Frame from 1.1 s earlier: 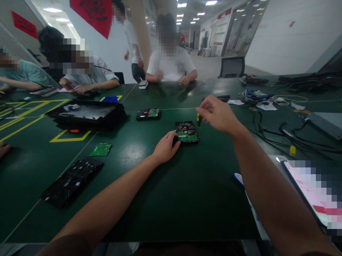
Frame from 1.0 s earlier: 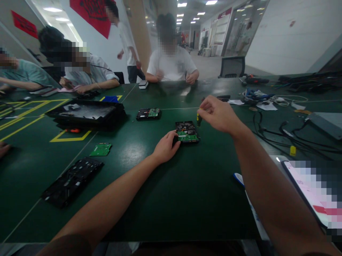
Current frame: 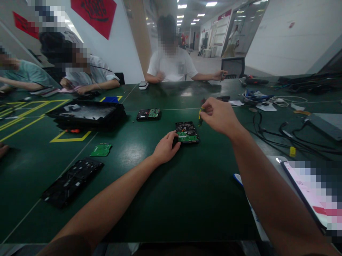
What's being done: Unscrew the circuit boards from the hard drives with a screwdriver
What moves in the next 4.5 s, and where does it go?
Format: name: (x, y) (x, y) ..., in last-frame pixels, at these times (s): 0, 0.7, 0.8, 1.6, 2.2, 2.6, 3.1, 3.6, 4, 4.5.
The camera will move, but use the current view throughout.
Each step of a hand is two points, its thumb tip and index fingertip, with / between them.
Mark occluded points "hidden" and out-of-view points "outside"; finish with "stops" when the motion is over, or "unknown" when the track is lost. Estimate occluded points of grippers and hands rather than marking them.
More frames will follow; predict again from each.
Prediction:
left hand: (179, 143)/(180, 136) (180, 145)/(181, 136) (180, 145)/(181, 136) (181, 145)/(181, 136) (180, 145)/(181, 136) (180, 145)/(181, 137) (181, 144)/(180, 136) (180, 143)/(180, 133) stops

